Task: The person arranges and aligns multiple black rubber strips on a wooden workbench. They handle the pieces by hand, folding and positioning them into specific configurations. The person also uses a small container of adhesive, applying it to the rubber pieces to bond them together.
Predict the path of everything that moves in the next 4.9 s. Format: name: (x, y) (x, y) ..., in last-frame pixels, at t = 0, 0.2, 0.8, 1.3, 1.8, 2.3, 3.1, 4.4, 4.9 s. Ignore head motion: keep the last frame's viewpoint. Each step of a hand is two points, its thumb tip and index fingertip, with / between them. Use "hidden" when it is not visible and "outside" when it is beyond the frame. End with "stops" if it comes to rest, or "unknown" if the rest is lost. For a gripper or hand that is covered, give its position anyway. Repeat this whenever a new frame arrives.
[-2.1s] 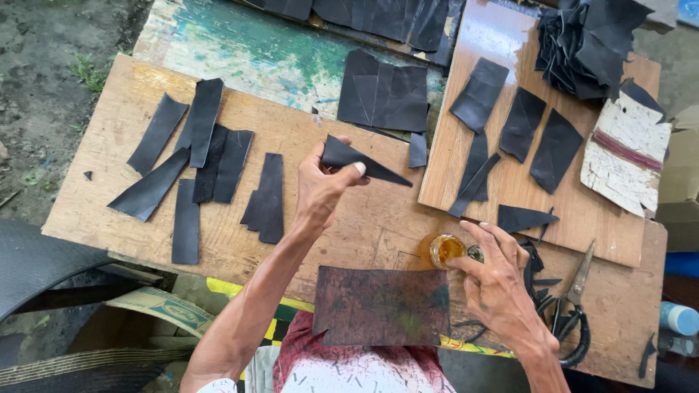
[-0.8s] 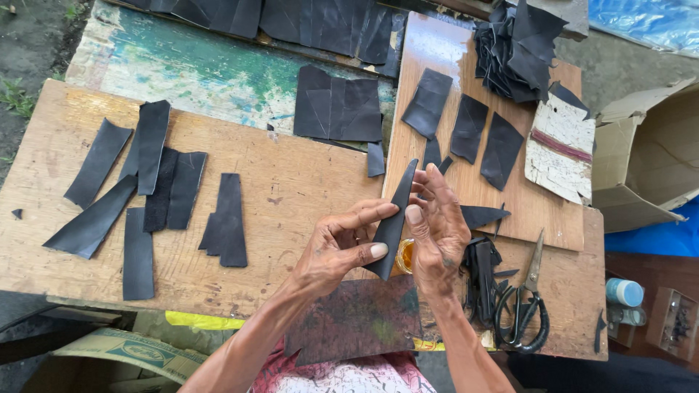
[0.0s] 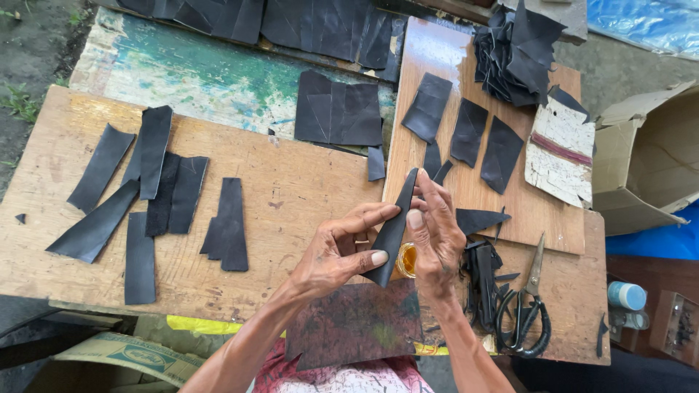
narrow triangular black rubber strip: (393, 230) (390, 228) (383, 212) (381, 211) (375, 196) (360, 178) (348, 168) (392, 225) (394, 232)
left hand: (385, 261)/(394, 211) (383, 257)/(394, 207) (377, 241)/(380, 190) (380, 241)/(384, 185) (378, 228)/(375, 170) (367, 209)/(355, 150) (358, 199)/(341, 140) (388, 265)/(394, 204) (388, 270)/(396, 211)
right hand: (412, 214)/(423, 176) (409, 220)/(413, 186) (428, 228)/(412, 212) (403, 232)/(401, 192) (398, 235)/(395, 194) (388, 251)/(384, 210) (382, 262)/(374, 234) (425, 209)/(416, 175) (431, 207)/(428, 161)

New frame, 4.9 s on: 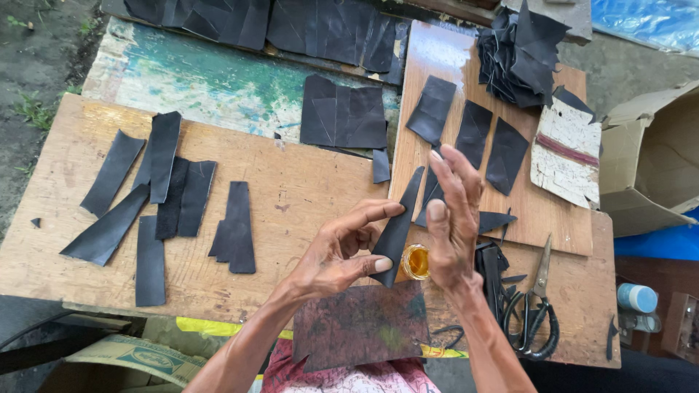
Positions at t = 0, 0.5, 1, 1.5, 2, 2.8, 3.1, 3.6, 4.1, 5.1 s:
narrow triangular black rubber strip: (398, 229) (394, 220) (353, 188) (230, 105) (291, 99) (284, 106) stops
tapered black rubber strip with stepped edge: (235, 228) (235, 228) (235, 228) (235, 228) (235, 228) (235, 228) (235, 228) (270, 239) (346, 256) (365, 263)
left hand: (392, 268)/(401, 210) (390, 257)/(395, 195) (361, 219)/(347, 163) (236, 105)/(224, 74) (292, 90)/(273, 52) (234, 118)/(230, 111) (241, 224)/(214, 209) (278, 243)/(265, 216) (354, 260)/(348, 227) (377, 282)/(375, 226)
right hand: (435, 205)/(431, 159) (433, 209)/(421, 160) (382, 262)/(377, 217) (428, 267)/(430, 235) (428, 263)/(434, 229) (460, 292)/(439, 275) (451, 293)/(430, 279) (446, 285)/(420, 266) (458, 299)/(433, 284) (439, 304)/(429, 277)

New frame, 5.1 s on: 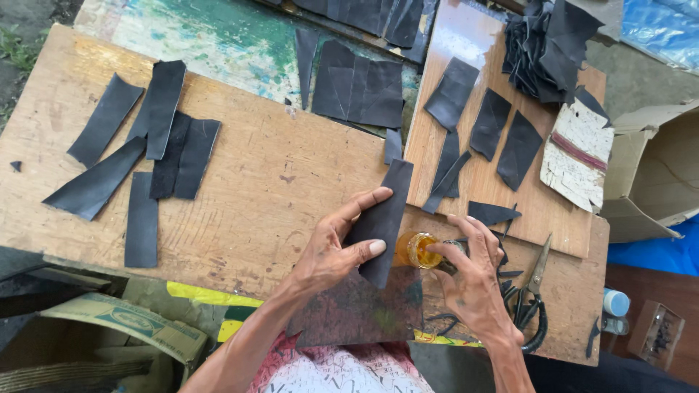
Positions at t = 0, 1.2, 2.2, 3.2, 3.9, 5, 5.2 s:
tapered black rubber strip with stepped edge: (381, 225) (396, 221) (361, 177) (353, 170) (400, 219) (405, 223) (406, 223)
left hand: (385, 247)/(388, 193) (398, 251)/(400, 186) (380, 215)/(364, 140) (374, 212)/(352, 132) (399, 263)/(402, 175) (402, 269)/(409, 183) (402, 270)/(408, 184)
right hand: (435, 278)/(431, 250) (423, 236)/(430, 188) (392, 254)/(388, 217) (410, 274)/(389, 229) (442, 215)/(435, 161) (463, 204)/(445, 166) (459, 203)/(446, 163)

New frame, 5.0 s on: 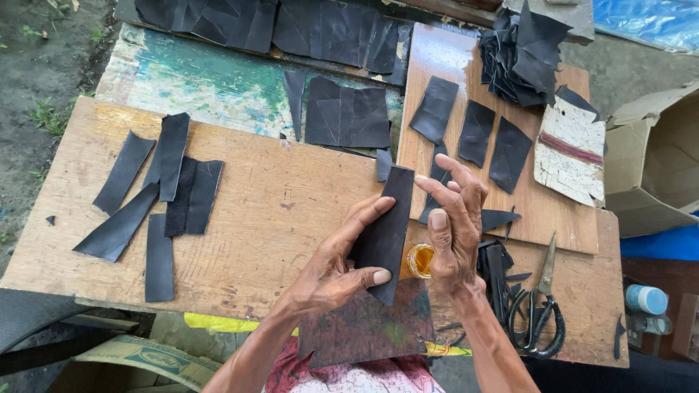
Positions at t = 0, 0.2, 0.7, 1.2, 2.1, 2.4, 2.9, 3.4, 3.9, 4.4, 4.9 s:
tapered black rubber strip with stepped edge: (384, 236) (384, 236) (376, 222) (368, 211) (357, 199) (342, 186) (319, 172) (342, 193) (356, 204) (334, 190) (340, 228)
left hand: (391, 281)/(390, 201) (391, 282)/(390, 202) (384, 265)/(378, 186) (379, 256)/(367, 175) (376, 241)/(351, 163) (364, 223)/(333, 152) (343, 210)/(305, 149) (358, 226)/(335, 160) (372, 241)/(352, 168) (354, 222)/(327, 155) (348, 269)/(341, 186)
right hand: (437, 212)/(419, 181) (434, 213)/(420, 178) (408, 236)/(402, 191) (397, 255)/(393, 218) (409, 238)/(383, 191) (396, 257)/(377, 213) (437, 274)/(422, 254) (439, 286)/(420, 273) (386, 254)/(390, 202) (376, 277)/(365, 235) (380, 240)/(379, 201)

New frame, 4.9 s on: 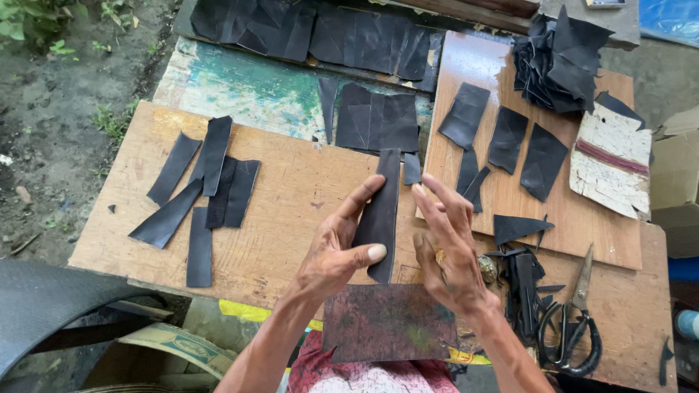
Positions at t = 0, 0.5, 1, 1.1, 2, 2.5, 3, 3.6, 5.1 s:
narrow triangular black rubber strip: (328, 104) (328, 104) (328, 104) (328, 104) (328, 104) (317, 93) (317, 96) (317, 103) (313, 109)
tapered black rubber strip with stepped edge: (378, 217) (349, 233) (270, 132) (279, 113) (297, 107) (297, 108) (298, 110) (300, 113) (293, 113)
left hand: (384, 252)/(379, 180) (339, 255)/(350, 197) (272, 143)/(262, 109) (277, 123)/(269, 91) (296, 111)/(295, 84) (295, 113)/(293, 88) (295, 114)/(296, 88) (296, 117)/(296, 89) (209, 123)/(189, 103)
right hand: (417, 232)/(415, 191) (419, 192)/(425, 148) (387, 160)/(399, 100) (384, 160)/(397, 101) (341, 151)/(346, 93) (325, 149)/(317, 90) (321, 150)/(319, 92) (323, 137)/(323, 86) (372, 157)/(371, 114)

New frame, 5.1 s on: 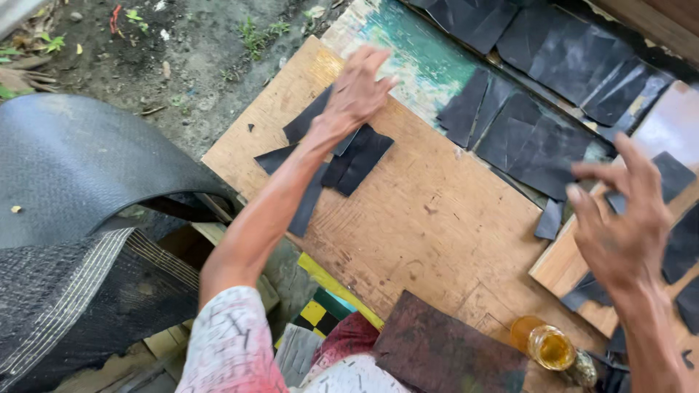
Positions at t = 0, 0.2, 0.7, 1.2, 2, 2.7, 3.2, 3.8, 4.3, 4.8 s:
small glass adhesive jar: (544, 344) (544, 344) (544, 344) (544, 344) outside (501, 371) (470, 349) (497, 336) (527, 338) outside
glue-crusted jar lid: (582, 369) (582, 369) (582, 369) outside outside (524, 358) (473, 333) (500, 323) (539, 322) (601, 382)
stained reddish-brown mat: (448, 349) (448, 349) (448, 349) (452, 345) (454, 330) stops
curved black rubber strip: (307, 116) (303, 118) (397, 163) stops
flared black rubber strip: (273, 160) (274, 154) (369, 201) stops
small black rubber scrap: (549, 221) (549, 221) (549, 221) (549, 221) (549, 221) (549, 221) (594, 252) outside outside hidden
left hand: (395, 82)/(385, 55) (388, 126)/(372, 79) (457, 258)/(462, 219) (453, 302)/(456, 293) outside/(604, 370) outside/(565, 338) outside/(537, 348) outside/(561, 333) outside/(581, 328) outside
right hand: (579, 197)/(625, 149) (581, 229)/(608, 199) (690, 361)/outside outside outside/(668, 357) (546, 364)/(588, 311) (627, 295)/(685, 251) outside (599, 391)/(618, 339) outside/(689, 384)

